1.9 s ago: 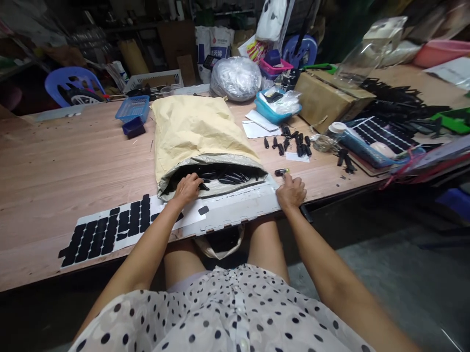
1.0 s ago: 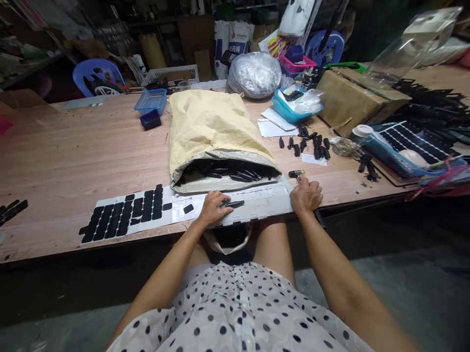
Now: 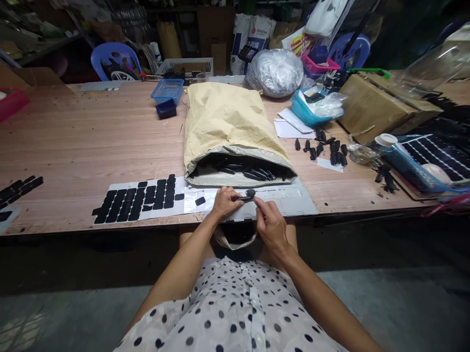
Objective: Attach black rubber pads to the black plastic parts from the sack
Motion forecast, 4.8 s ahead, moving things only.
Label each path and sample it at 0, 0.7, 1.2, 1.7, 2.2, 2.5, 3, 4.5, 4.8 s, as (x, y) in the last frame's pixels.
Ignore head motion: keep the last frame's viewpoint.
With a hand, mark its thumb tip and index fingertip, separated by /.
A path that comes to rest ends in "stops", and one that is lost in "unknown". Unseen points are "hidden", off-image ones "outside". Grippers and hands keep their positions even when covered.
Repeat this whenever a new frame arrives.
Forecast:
small mallet hammer: (254, 199) (317, 189) (312, 185) (309, 183) (308, 185) (307, 185) (311, 185) (310, 183) (316, 184)
slim black plastic part: (242, 198) (243, 199) (251, 239) hidden hidden hidden hidden hidden hidden
slim black plastic part: hidden hidden hidden hidden hidden (229, 166) (238, 199) stops
left hand: (241, 202)/(242, 199) (241, 203)/(241, 200) (245, 238)/(247, 235) (221, 233)/(222, 228) (232, 181)/(233, 176) (228, 170)/(228, 167) (236, 202)/(236, 198) stops
right hand: (258, 209)/(249, 198) (315, 193)/(313, 186) (310, 190)/(310, 184) (309, 190)/(308, 183) (307, 190)/(307, 184) (307, 190)/(307, 184) (310, 190)/(309, 183) (307, 191)/(305, 182) (315, 189)/(312, 183)

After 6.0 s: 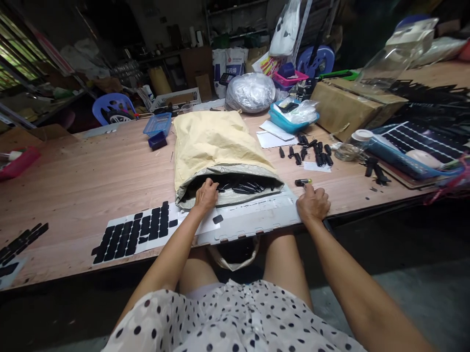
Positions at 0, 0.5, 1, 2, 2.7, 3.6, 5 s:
small mallet hammer: (305, 188) (305, 186) (306, 187) (244, 217) (317, 187) (311, 186) (312, 186)
left hand: (216, 191)/(219, 188) (231, 210)/(232, 208) (232, 219)/(233, 213) (235, 218)/(236, 216) (234, 218)/(234, 216) (223, 258)/(230, 251) (235, 219)/(235, 214)
right hand: (305, 192)/(303, 187) (304, 192)/(303, 186) (305, 193)/(304, 186) (250, 224)/(240, 215) (317, 195)/(314, 186) (309, 192)/(309, 186) (310, 194)/(310, 186)

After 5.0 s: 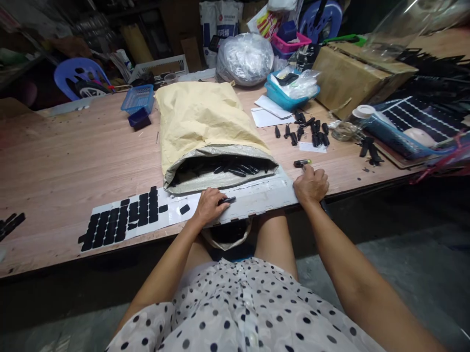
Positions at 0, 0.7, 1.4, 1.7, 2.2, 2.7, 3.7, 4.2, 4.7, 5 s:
small mallet hammer: (305, 168) (257, 192) (234, 203) (239, 200) (312, 172) (307, 168) (303, 169) stops
slim black plastic part: (227, 200) (228, 200) (224, 199) (226, 198) (227, 200) (236, 232) hidden hidden hidden hidden
left hand: (227, 202)/(227, 198) (227, 203)/(226, 200) (227, 202)/(228, 200) (224, 202)/(225, 199) (226, 202)/(225, 200) (231, 233)/(232, 228) (291, 185)/(329, 192) (263, 186)/(290, 194) (242, 175)/(239, 180) (242, 169)/(239, 179)
right hand: (302, 176)/(303, 168) (259, 197)/(255, 187) (239, 209)/(229, 200) (245, 205)/(236, 195) (311, 178)/(308, 170) (304, 175)/(305, 169) stops

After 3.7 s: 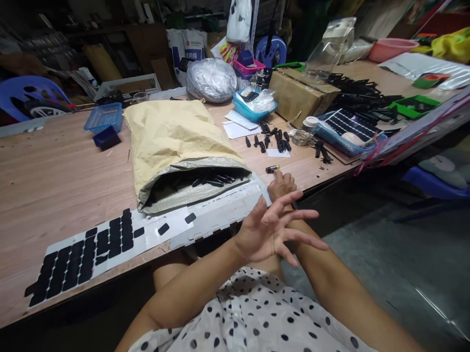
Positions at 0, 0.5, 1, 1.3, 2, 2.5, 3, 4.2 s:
small mallet hammer: (275, 174) (276, 174) (276, 174) (275, 175) (276, 176) (278, 175) (278, 175) (224, 211)
slim black plastic part: hidden hidden hidden hidden hidden (221, 186) (215, 201) (215, 213)
left hand: (261, 191)/(294, 193) (240, 195)/(266, 199) (221, 186)/(219, 191) (221, 180)/(219, 191) (216, 179)/(218, 184) (220, 181)/(223, 187) (217, 207)/(213, 210) (213, 216)/(215, 213)
right hand: (275, 180)/(275, 174) (276, 181)/(275, 174) (275, 181)/(275, 174) (275, 181)/(275, 174) (275, 182)/(275, 175) (277, 182)/(277, 175) (277, 181)/(277, 174) (227, 218)/(218, 210)

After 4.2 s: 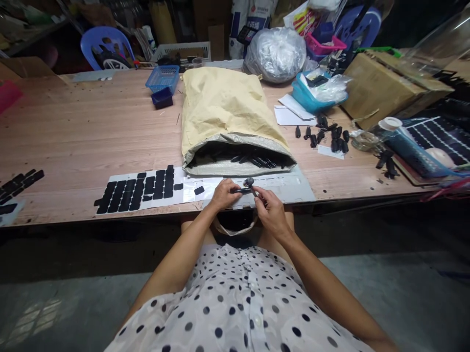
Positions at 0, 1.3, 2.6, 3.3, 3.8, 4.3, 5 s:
small mallet hammer: (254, 191) (251, 194) (277, 196) (268, 196) (263, 196) (252, 192) (248, 193)
right hand: (256, 197)/(248, 188) (253, 202)/(244, 191) (276, 200)/(273, 192) (267, 200)/(265, 193) (263, 202)/(259, 193) (253, 199)/(247, 189) (253, 198)/(245, 189)

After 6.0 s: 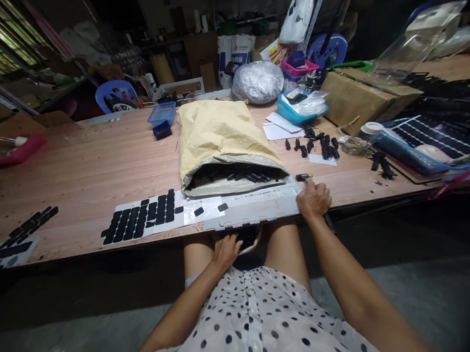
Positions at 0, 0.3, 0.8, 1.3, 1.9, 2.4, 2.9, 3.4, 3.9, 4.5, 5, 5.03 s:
small mallet hammer: (306, 183) (305, 182) (303, 184) (312, 183) (248, 205) (250, 206) (321, 180) (316, 181) (312, 181) stops
slim black plastic part: hidden hidden (208, 175) (239, 206) (240, 205) (241, 207) (242, 206) (248, 241) hidden hidden hidden hidden
left hand: (240, 244)/(240, 240) (233, 211)/(235, 208) (209, 179)/(209, 176) (235, 211)/(237, 206) (241, 211)/(241, 207) (241, 211)/(241, 207) (241, 210)/(240, 207) (244, 247)/(246, 241) (209, 181)/(210, 181) (210, 174)/(204, 176) (225, 198)/(226, 193) (229, 202)/(230, 198)
right hand: (305, 189)/(303, 182) (303, 189)/(302, 182) (302, 190)/(302, 182) (309, 189)/(307, 181) (252, 213)/(243, 204) (256, 213)/(246, 204) (319, 187)/(316, 178) (312, 187)/(314, 179) (311, 187)/(311, 180) stops

